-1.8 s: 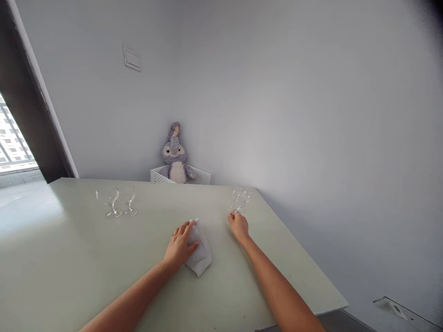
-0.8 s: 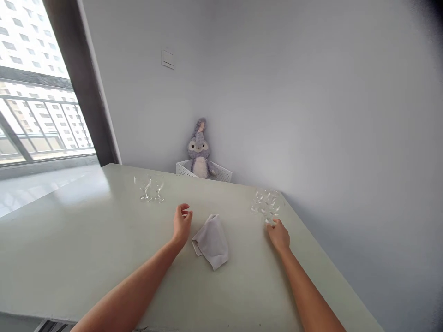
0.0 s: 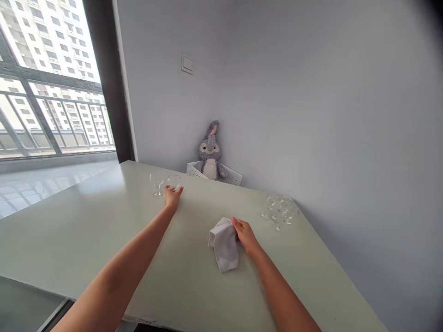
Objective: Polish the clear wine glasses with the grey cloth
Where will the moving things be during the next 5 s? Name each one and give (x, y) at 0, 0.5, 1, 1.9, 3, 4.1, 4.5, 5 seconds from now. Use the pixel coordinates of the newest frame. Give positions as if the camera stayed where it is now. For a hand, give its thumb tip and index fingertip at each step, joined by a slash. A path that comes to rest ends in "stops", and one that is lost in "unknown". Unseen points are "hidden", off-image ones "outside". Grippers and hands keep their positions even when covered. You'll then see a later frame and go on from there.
grey cloth: (224, 243) (238, 237) (228, 233) (236, 253) (234, 246) (256, 218) (233, 226) (244, 236)
clear wine glass: (174, 186) (209, 207) (212, 218) (227, 236) (228, 230) (219, 223) (228, 237) (234, 231)
left hand: (184, 188)/(173, 186) (212, 215)/(206, 201) (219, 228)/(217, 209) (225, 240)/(223, 241) (224, 232)/(216, 236) (217, 222)/(213, 234) (224, 243)/(220, 245) (226, 235)/(230, 224)
right hand: (231, 219)/(235, 231) (247, 225)/(248, 222) (230, 232)/(229, 221) (235, 252)/(230, 244) (240, 237)/(230, 234) (257, 224)/(254, 218) (233, 228)/(230, 235) (249, 222)/(240, 226)

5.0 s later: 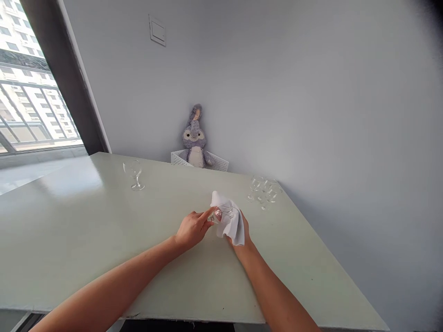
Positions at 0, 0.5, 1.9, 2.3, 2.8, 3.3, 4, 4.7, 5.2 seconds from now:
grey cloth: (229, 219) (205, 226) (210, 216) (207, 226) (188, 262) (187, 274) (187, 274) (187, 274) (186, 263)
clear wine glass: (219, 215) (220, 205) (188, 195) (194, 198) (183, 196) (208, 211) (254, 195) (256, 195) (251, 196)
left hand: (211, 221)/(215, 209) (213, 226)/(215, 205) (196, 197)/(196, 201) (204, 204)/(202, 208) (196, 198)/(192, 197) (215, 220)/(212, 210) (211, 219)/(208, 210) (207, 213)/(205, 207) (173, 191)/(164, 190)
right hand: (234, 205)/(225, 210) (213, 215)/(210, 208) (215, 222)/(212, 211) (215, 217)/(210, 218) (198, 231)/(198, 231) (209, 222)/(210, 226) (248, 205)/(248, 208) (254, 207)/(258, 206) (194, 224)/(194, 235)

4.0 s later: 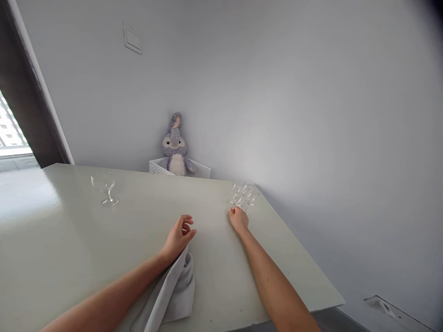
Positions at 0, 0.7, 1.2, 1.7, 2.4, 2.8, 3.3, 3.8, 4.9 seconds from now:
grey cloth: (172, 292) (172, 292) (169, 281) (185, 250) (216, 224) (189, 240) (194, 237) (194, 233) (211, 211)
clear wine glass: (105, 189) (105, 189) (105, 189) (103, 188) (179, 210) (188, 221) (192, 223) stops
left hand: (194, 230)/(192, 220) (190, 224)/(188, 217) (152, 203)/(143, 203) (119, 187)/(97, 185) (178, 216)/(176, 202) (183, 224)/(187, 210) (186, 226)/(186, 223) (188, 228)/(189, 228) (187, 225)/(186, 233)
right hand: (231, 210)/(231, 213) (237, 211)/(239, 211) (178, 237)/(177, 249) (196, 225)/(199, 213) (226, 208)/(227, 206) (187, 233)/(186, 221) (195, 237)/(192, 228) (202, 224)/(197, 227) (215, 216)/(211, 208)

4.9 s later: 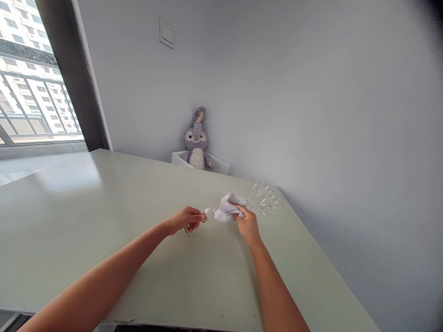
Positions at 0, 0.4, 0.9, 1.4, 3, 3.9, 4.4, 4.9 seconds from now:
grey cloth: (229, 207) (210, 213) (222, 221) (213, 215) (212, 229) (214, 242) (214, 244) (211, 239)
clear wine glass: (210, 216) (207, 220) (219, 217) (213, 210) (201, 213) (253, 209) (269, 207) (267, 209)
left hand: (205, 217)/(203, 224) (204, 225)/(198, 231) (210, 224)/(213, 210) (207, 226)/(204, 203) (209, 221)/(202, 203) (219, 244)/(215, 211) (215, 242)/(216, 220) (210, 233)/(210, 216)
right hand: (233, 213)/(229, 205) (211, 222)/(205, 218) (231, 209)/(223, 209) (210, 221)/(206, 214) (213, 216)/(209, 216) unknown

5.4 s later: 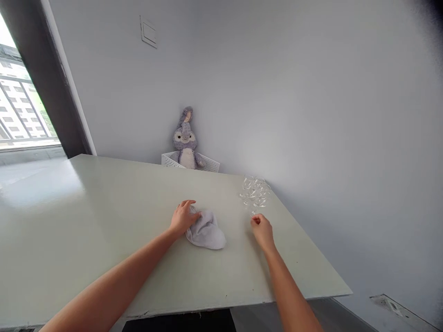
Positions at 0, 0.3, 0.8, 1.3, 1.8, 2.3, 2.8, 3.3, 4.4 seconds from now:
grey cloth: (206, 231) (202, 227) (256, 226) (233, 232) (222, 201) (154, 180) (26, 205) (111, 209) (212, 269)
left hand: (198, 213)/(196, 202) (193, 213)/(194, 202) (190, 205)/(189, 201) (211, 215)/(215, 209) (233, 208)/(228, 197) (169, 181)/(161, 177) (65, 191)/(42, 194) (130, 211)/(124, 203) (204, 247)/(217, 249)
right hand: (251, 220)/(250, 218) (199, 245)/(198, 241) (256, 208)/(248, 207) (246, 215)/(243, 222) (251, 219)/(247, 224) (249, 221)/(246, 226) (249, 222)/(246, 224) (246, 222)/(243, 224) (250, 208)/(252, 210)

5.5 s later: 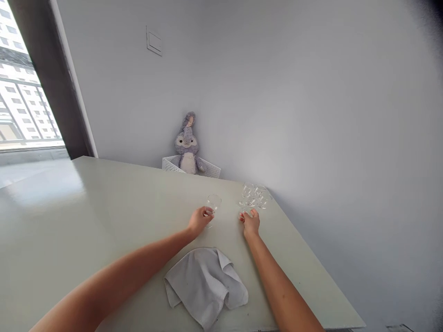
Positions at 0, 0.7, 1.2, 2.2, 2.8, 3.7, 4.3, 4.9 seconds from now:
grey cloth: (206, 285) (206, 285) (206, 285) (206, 285) (206, 285) (206, 285) (219, 275) (192, 264)
clear wine glass: (245, 205) (244, 204) (241, 203) (134, 193) (129, 188) stops
clear wine glass: (213, 207) (143, 178) stops
clear wine glass: hidden (247, 194) (247, 194) (247, 198) (246, 195) (243, 196) (236, 194) (164, 185)
left hand: (213, 215)/(212, 212) (149, 183)/(147, 181) (163, 195)/(160, 189) (148, 196)/(150, 201) (138, 192)/(138, 192) (143, 204)/(141, 199) (217, 304)/(231, 283) (214, 290)/(221, 286)
right hand: (245, 212)/(251, 209) (239, 209)/(239, 208) (236, 210)/(235, 207) (239, 207)/(249, 202) (238, 201)/(242, 198) (237, 200)/(237, 201) (227, 199)/(228, 199) (160, 193)/(160, 192)

